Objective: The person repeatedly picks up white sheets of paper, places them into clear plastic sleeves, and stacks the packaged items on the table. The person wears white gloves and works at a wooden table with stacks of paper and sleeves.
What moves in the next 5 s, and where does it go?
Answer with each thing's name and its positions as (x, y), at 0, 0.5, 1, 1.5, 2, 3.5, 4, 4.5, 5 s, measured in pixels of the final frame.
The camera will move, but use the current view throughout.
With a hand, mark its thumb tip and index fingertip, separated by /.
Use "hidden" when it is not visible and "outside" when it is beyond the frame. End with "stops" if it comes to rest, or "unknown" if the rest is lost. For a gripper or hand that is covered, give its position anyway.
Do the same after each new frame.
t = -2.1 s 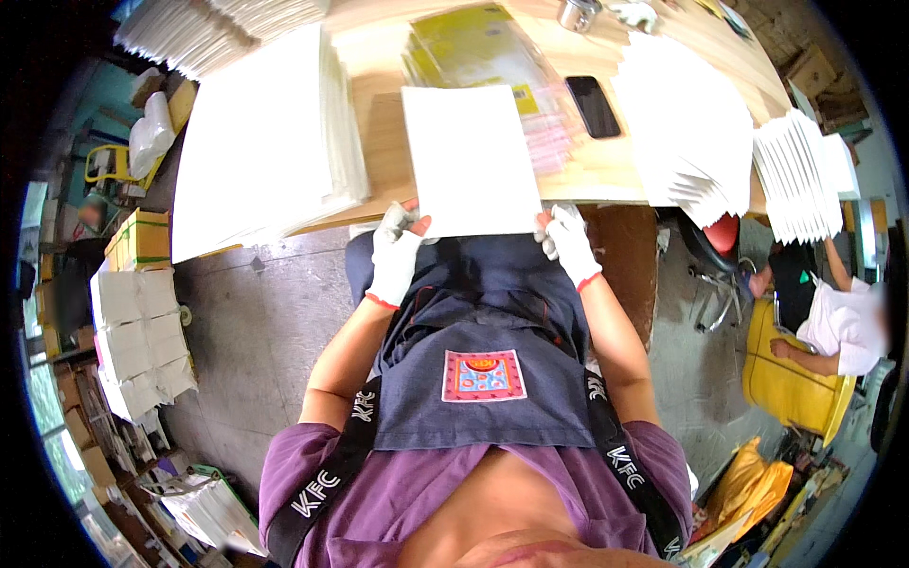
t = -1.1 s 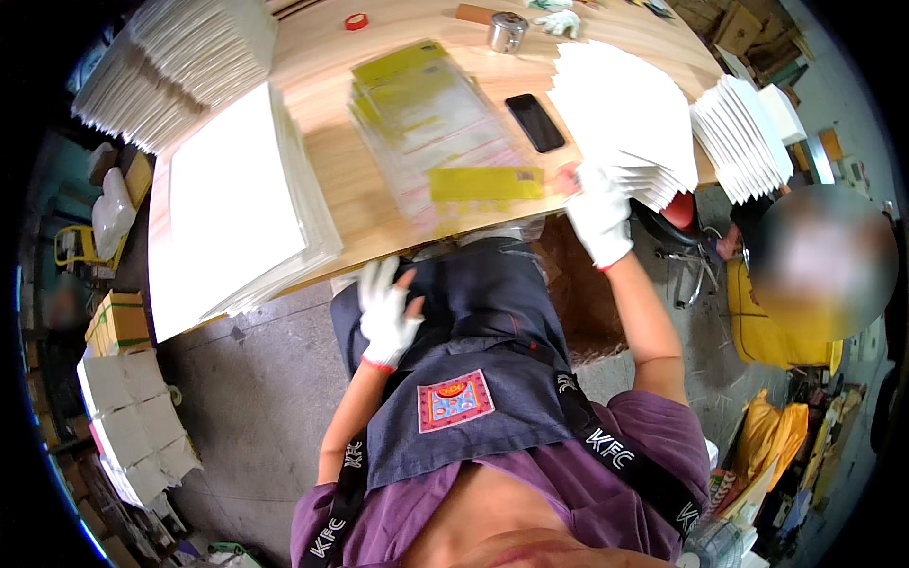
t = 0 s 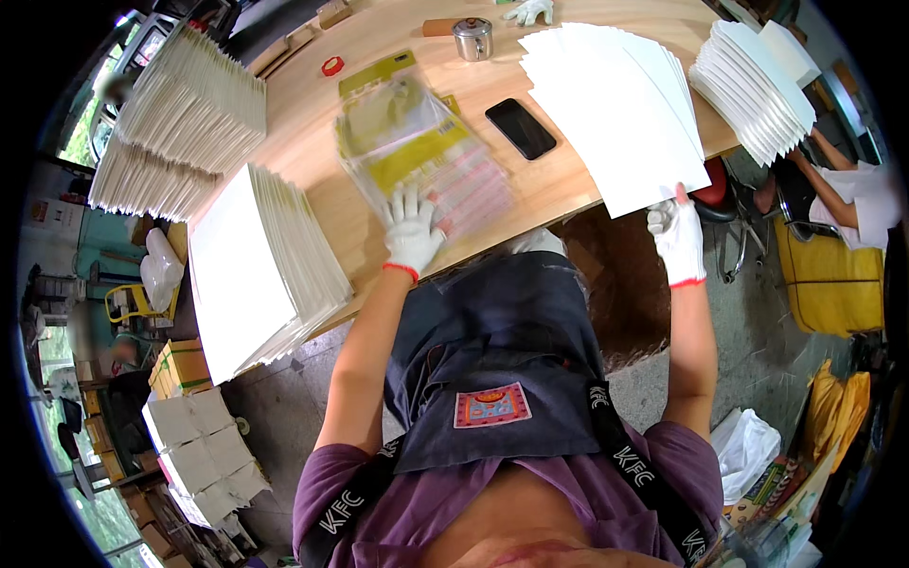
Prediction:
white paper sheet: (633, 128) (541, 258) (553, 288) (545, 268) (512, 259) (426, 211) stops
clear plastic sleeve: (408, 139) (402, 151) (415, 163) (413, 165) (408, 161) (423, 217) (421, 217) (428, 225) (429, 221)
thin adhesive backing strip: hidden hidden hidden hidden hidden hidden (491, 263) (598, 225) hidden
left hand: (441, 226)/(431, 196) (437, 243)/(432, 230) (431, 250)/(436, 235) (418, 254)/(425, 239) (417, 256)/(417, 228) (456, 297)/(463, 291) (424, 303)/(434, 301) (417, 313)/(428, 314) (427, 308)/(424, 308)
right hand: (678, 184)/(658, 190) (638, 258)/(616, 244) (632, 286)/(614, 289) (619, 285)/(604, 281) (582, 295)/(573, 298) (489, 262)/(470, 266) (438, 304)/(436, 296) (636, 251)/(635, 255) (551, 226)/(545, 234)

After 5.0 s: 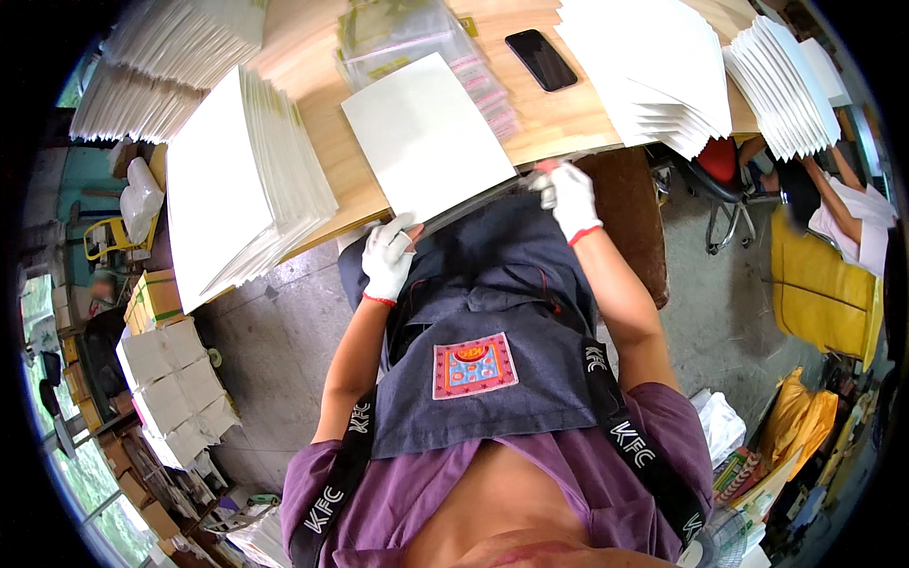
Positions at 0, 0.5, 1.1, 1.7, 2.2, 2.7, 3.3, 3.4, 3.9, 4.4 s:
white paper sheet: (428, 136) (424, 150) (219, 169) (212, 187) stops
clear plastic sleeve: (429, 139) (424, 150) (219, 169) (212, 187) stops
stack of clear sleeves with yellow headers: (419, 50) (419, 50) (419, 50) (417, 67) (433, 80) (444, 105) stops
left hand: (414, 233)/(412, 232) (390, 229)/(381, 224) (183, 287)/(179, 266) (249, 315)/(244, 303) (396, 250)/(392, 234) (437, 194)/(429, 184) (408, 208)/(406, 183) (403, 190)/(401, 166) (422, 149)/(421, 121) (410, 126)/(411, 116)
right hand: (558, 164)/(550, 171) (575, 227)/(587, 234) (321, 163)/(324, 170) (392, 81)/(391, 69) (416, 59)/(415, 56) (462, 125)/(457, 117) (468, 446)/(354, 421) (599, 564)/outside (738, 552)/outside (803, 431)/(810, 426)

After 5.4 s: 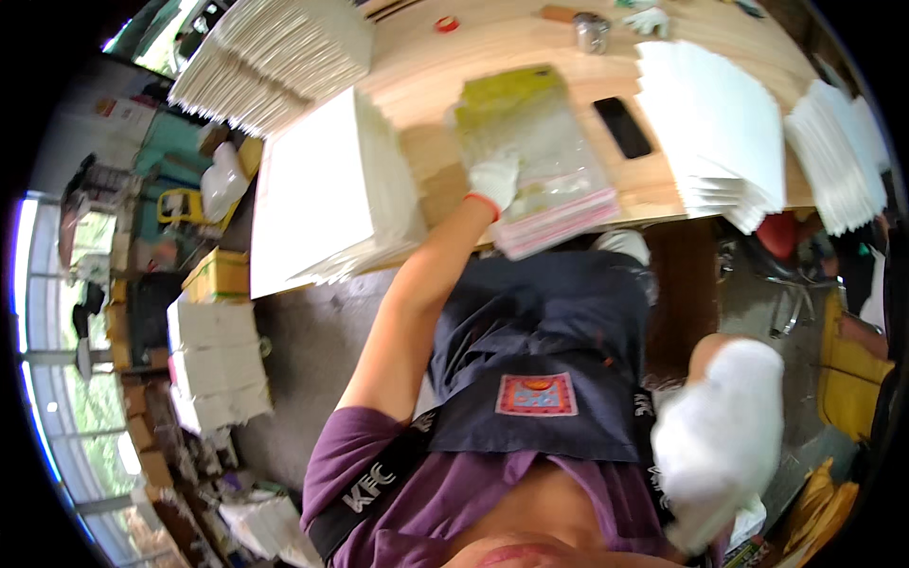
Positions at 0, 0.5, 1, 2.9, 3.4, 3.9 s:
right hand: (707, 516)/(684, 515) (707, 550)/(700, 520) (567, 247)/(562, 219) unknown

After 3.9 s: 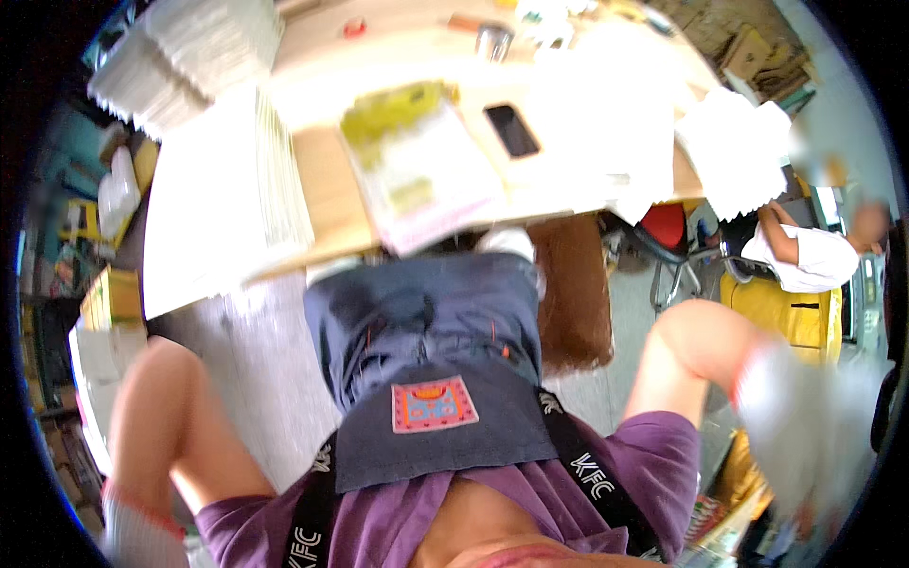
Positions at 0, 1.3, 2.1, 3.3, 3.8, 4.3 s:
white paper sheet: hidden (624, 149) (492, 243) (464, 243) (413, 192) (413, 193)
clear plastic sleeve: hidden (406, 164) (397, 156) (406, 165) (415, 195) (415, 195)
right hand: (773, 285)/(787, 223) (643, 206)/(638, 201) (559, 282)/(552, 274) (521, 298)/(513, 291) (455, 279)/(440, 280) (401, 290)/(403, 283)

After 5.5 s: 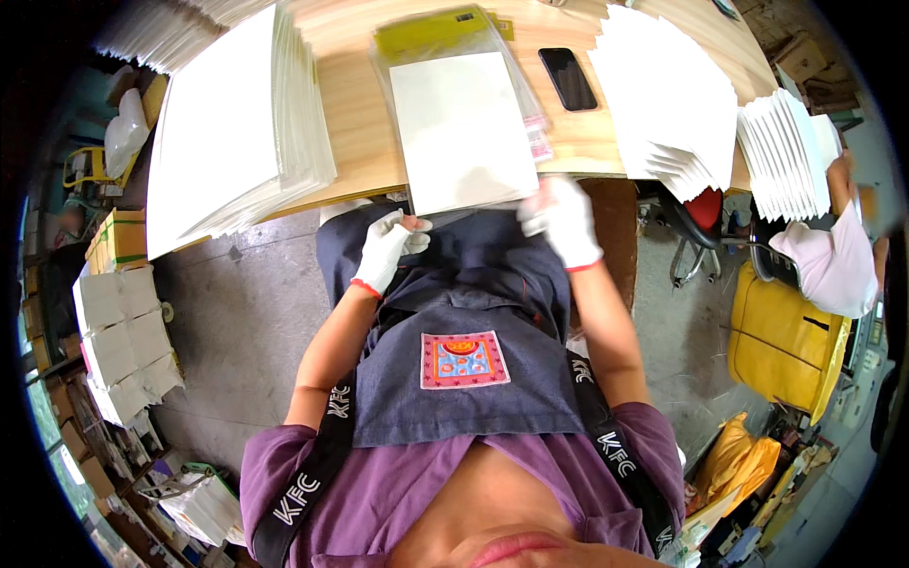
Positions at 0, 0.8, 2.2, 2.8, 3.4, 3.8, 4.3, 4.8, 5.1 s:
white paper sheet: (463, 132) (460, 143) (224, 120) stops
clear plastic sleeve: (463, 135) (460, 143) (224, 120) stops
white paper sheet: (685, 94) (685, 94) (685, 94) (689, 108) (685, 124) (535, 199) (530, 176) (515, 189) (470, 127)
clear plastic sleeve: hidden hidden (459, 94) (459, 94) (462, 89) (456, 84) (460, 76) (465, 98) (471, 127)
left hand: (412, 218)/(420, 225) (415, 229)/(415, 223) (246, 268)/(237, 253) (423, 169)/(427, 153) (425, 113)/(425, 95) (418, 119)/(424, 109) (425, 134)/(443, 110) (510, 190)/(510, 168) (467, 218)/(470, 211)
right hand: (546, 196)/(541, 204) (522, 215)/(528, 206) (559, 113)/(561, 110) (673, 137)/(679, 136) (710, 188)/(700, 184) (634, 228)/(617, 213) (584, 235)/(576, 229) (570, 245)/(555, 242) (512, 212)/(501, 198)

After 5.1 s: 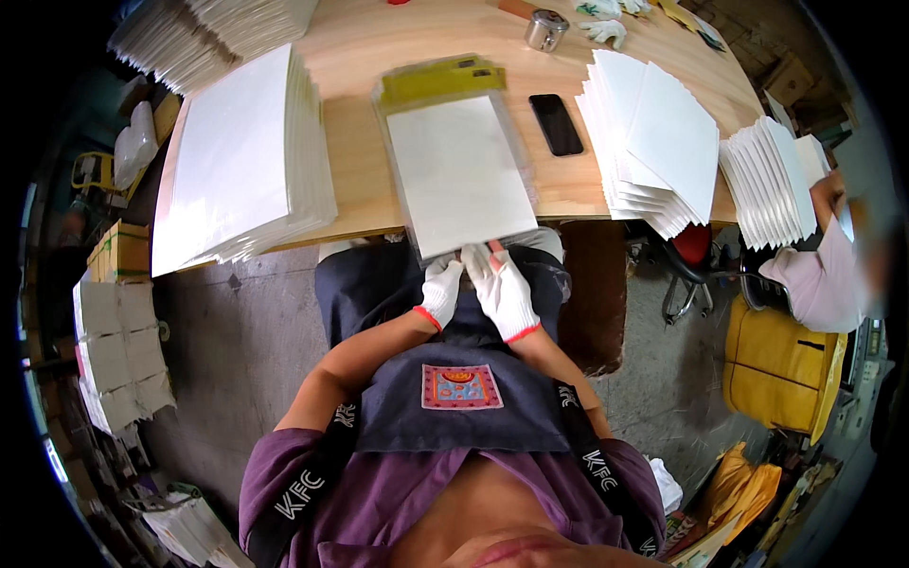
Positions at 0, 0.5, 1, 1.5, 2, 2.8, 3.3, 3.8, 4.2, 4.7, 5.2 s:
white paper sheet: (460, 173) (452, 168) (437, 168) (436, 167) (440, 173) (438, 173) (426, 189) (423, 181) (390, 168) (244, 150) (241, 143)
clear plastic sleeve: (460, 173) (453, 171) (438, 170) (437, 169) (442, 178) (438, 177) (426, 189) (423, 181) (391, 168) (244, 150) (241, 143)
thin adhesive backing strip: hidden hidden hidden (492, 237) (635, 266) (573, 313) hidden hidden hidden hidden hidden
left hand: (457, 260)/(460, 254) (420, 256)/(426, 258) (410, 256)/(409, 266) (404, 260)/(413, 265) (390, 257)/(398, 262) (399, 271)/(398, 268) (381, 277)/(382, 271) (360, 245)/(365, 247) (338, 242)/(335, 256) (179, 247)/(175, 226) (239, 309)/(229, 294)
right hand: (498, 254)/(488, 241) (451, 247)/(442, 222) (440, 255)/(439, 250) (420, 262)/(426, 256) (633, 285)/(630, 284) (591, 318)/(593, 316) (489, 258)/(498, 250) (512, 228)/(520, 231) (469, 239)/(466, 246) (314, 178)/(326, 196) (403, 165)/(414, 140)

